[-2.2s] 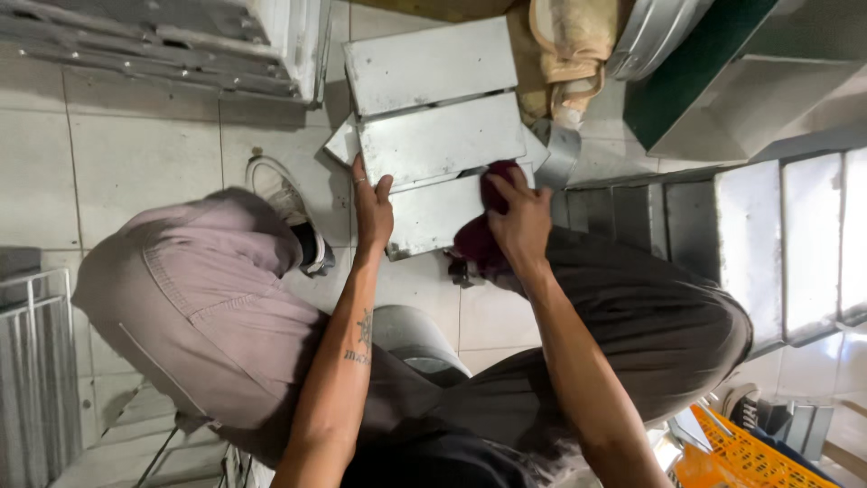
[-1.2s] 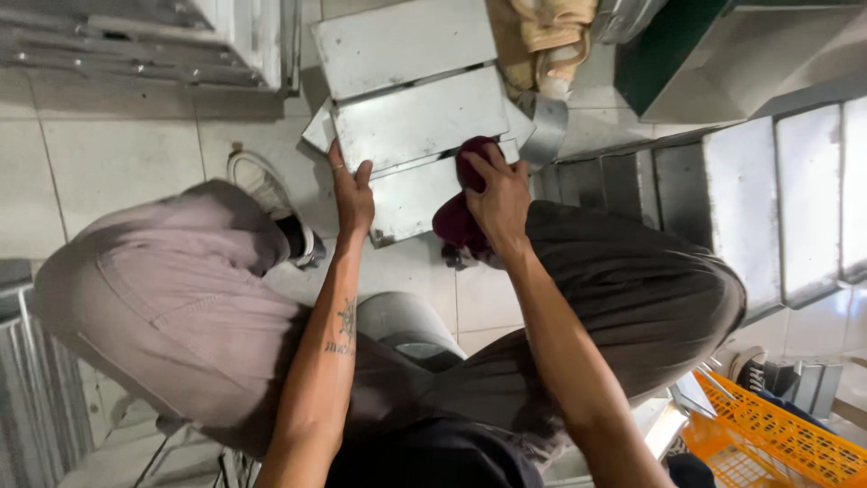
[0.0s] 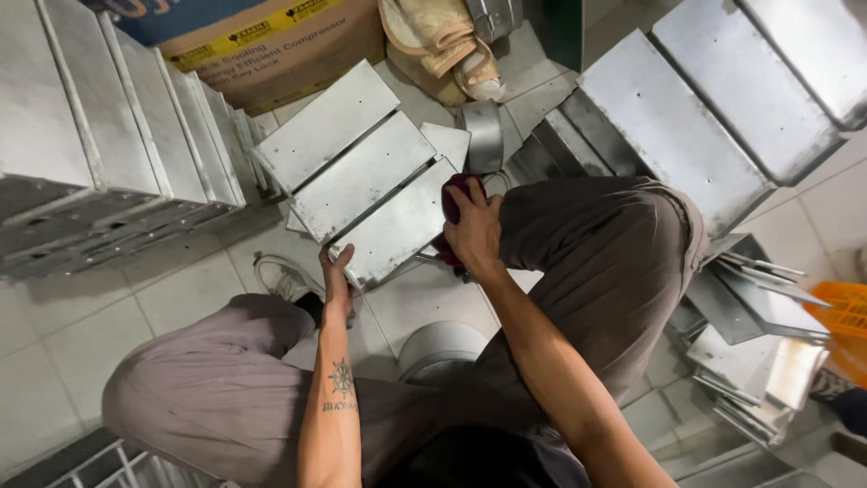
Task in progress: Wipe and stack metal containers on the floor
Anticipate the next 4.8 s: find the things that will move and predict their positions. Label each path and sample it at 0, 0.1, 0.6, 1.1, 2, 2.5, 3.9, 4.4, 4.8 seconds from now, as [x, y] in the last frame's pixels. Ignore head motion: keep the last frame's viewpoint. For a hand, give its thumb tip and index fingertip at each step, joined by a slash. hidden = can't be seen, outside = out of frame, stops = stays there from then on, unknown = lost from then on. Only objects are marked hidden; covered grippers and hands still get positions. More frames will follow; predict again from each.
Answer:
three-section metal loaf pan: [363, 176] [365, 175] [366, 156] [371, 145] [393, 162] [357, 143] [340, 148] [355, 145] [361, 145]
maroon cloth: [455, 214] [460, 217] [453, 239] [467, 221] [521, 173] [474, 136] [395, 135] [385, 223] [422, 201]
left hand: [351, 244]/[329, 244] [348, 243]/[321, 243] [333, 222]/[275, 188] [329, 211]/[292, 158] [345, 222]/[326, 151] [329, 170]/[296, 109] [327, 168]/[293, 111] [326, 173]/[292, 102] [305, 174]/[298, 103]
right hand: [452, 221]/[449, 188] [458, 219]/[454, 188] [438, 226]/[425, 195] [461, 206]/[454, 176] [539, 169]/[546, 124] [457, 109]/[446, 71] [463, 119]/[455, 26] [447, 197]/[437, 176] [454, 150]/[471, 112]

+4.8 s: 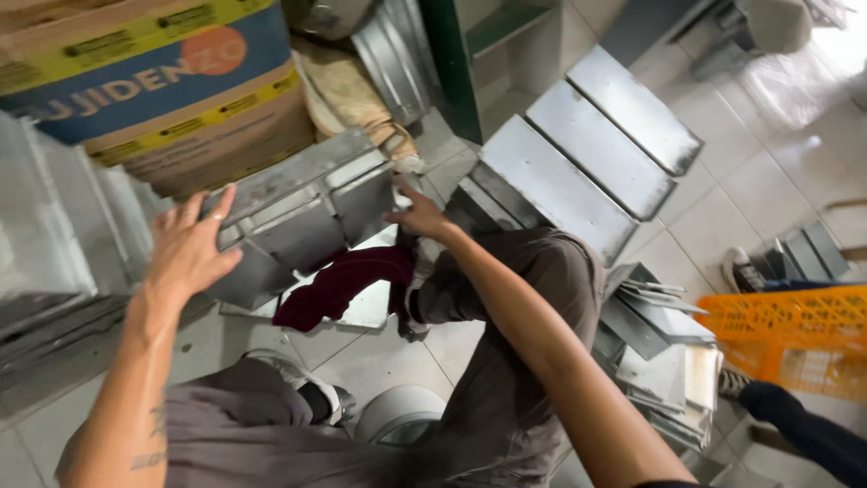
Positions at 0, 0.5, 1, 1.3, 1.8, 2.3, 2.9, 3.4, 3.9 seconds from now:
three-section metal loaf pan: [295, 220] [277, 208] [267, 199] [255, 182] [343, 210] [494, 123] [524, 164] [544, 174] [581, 160]
left hand: [240, 251]/[231, 186] [216, 228]/[212, 167] [200, 207]/[203, 155] [135, 239]/[139, 187] [240, 323]/[241, 307] [415, 290]/[407, 304] [557, 289]/[506, 280] [445, 218]/[446, 199] [455, 154]/[466, 163]
right hand: [384, 216]/[395, 182] [371, 220]/[385, 200] [371, 204]/[388, 204] [426, 116]/[419, 115] [490, 134]/[513, 59] [616, 412]/[593, 321] [603, 311]/[629, 272] [641, 288]/[644, 260] [713, 235]/[703, 240]

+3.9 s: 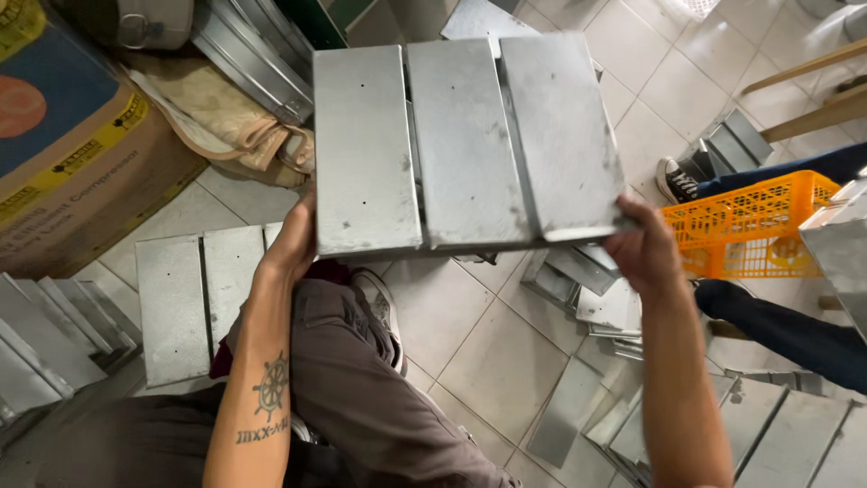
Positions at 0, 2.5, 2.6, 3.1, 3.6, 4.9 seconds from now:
three-section metal loaf pan: [463, 144] [495, 86] [502, 91] [506, 100] [508, 108] [507, 115]
left hand: [321, 172]/[344, 172] [395, 153]/[351, 120] [396, 155]/[352, 121] [384, 157]/[340, 130] [381, 154]/[342, 126] [376, 168]/[329, 147]

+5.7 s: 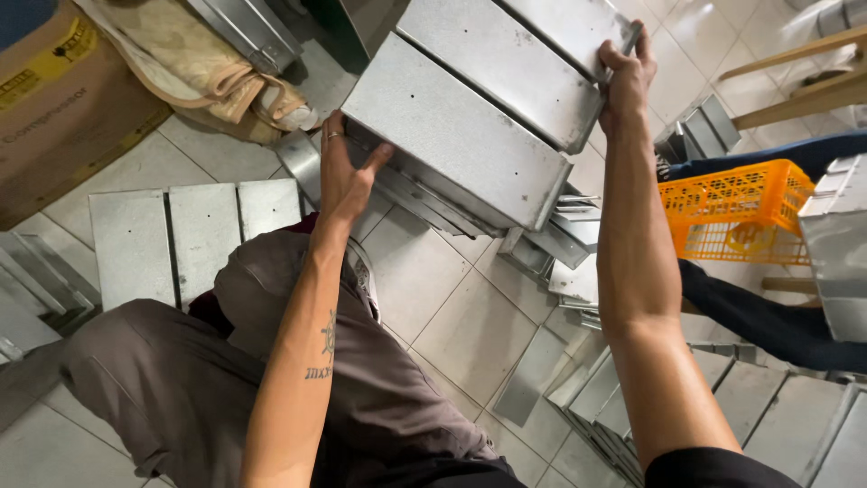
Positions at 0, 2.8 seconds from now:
left hand: [389, 143]/[336, 108] [386, 186]/[355, 153]

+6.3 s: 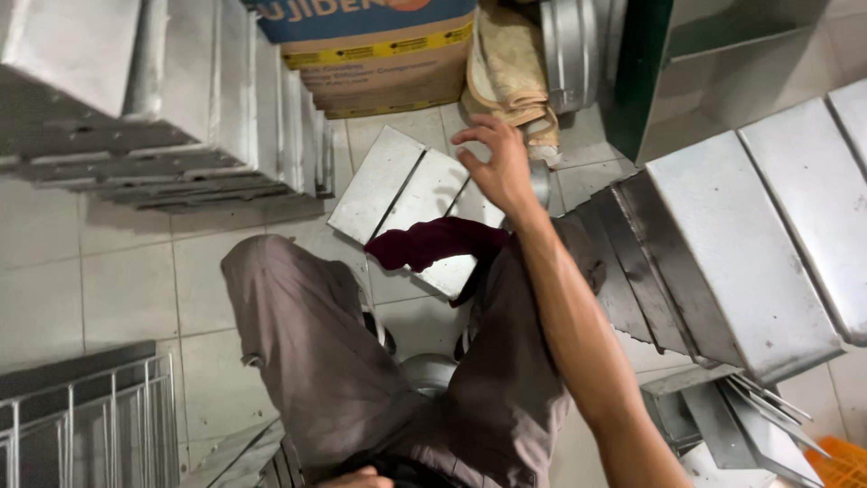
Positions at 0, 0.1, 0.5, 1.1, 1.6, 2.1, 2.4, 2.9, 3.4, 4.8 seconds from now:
maroon cloth: [436, 241] [436, 241] [436, 241] [436, 241] [436, 241] [436, 241] [436, 241] [436, 241] hidden [590, 150]
three-section metal loaf pan with rust stain: [68, 54] [68, 54] [68, 54] outside outside [10, 31] [114, 98] [177, 83] [305, 192] [412, 241]
right hand: [459, 154]/[456, 140] [471, 157]/[465, 142] [323, 200]/[307, 175] [87, 131]/[10, 54] [65, 151]/[41, 105] [86, 90]/[104, 34] [275, 89]/[304, 35] [355, 82]/[332, 64] [476, 215]/[474, 155] [630, 127]/[642, 146]

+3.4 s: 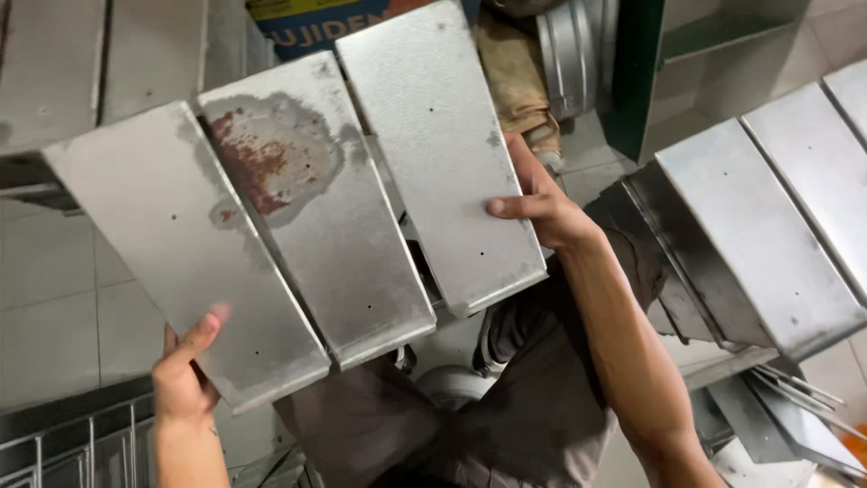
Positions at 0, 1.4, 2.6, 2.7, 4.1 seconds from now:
maroon cloth: hidden [599, 140] [586, 139] [594, 136] [440, 231]
three-section metal loaf pan with rust stain: [314, 210] [420, 253] [427, 228] [424, 228] [432, 228]
left hand: [207, 322]/[202, 294] [349, 249]/[332, 209] [419, 240]/[413, 205] [415, 261]/[408, 218] [393, 278]/[398, 261]
right hand: [493, 205]/[485, 151] [630, 114]/[643, 131] [587, 124]/[617, 122] [599, 118]/[631, 125] [424, 245]/[416, 216]

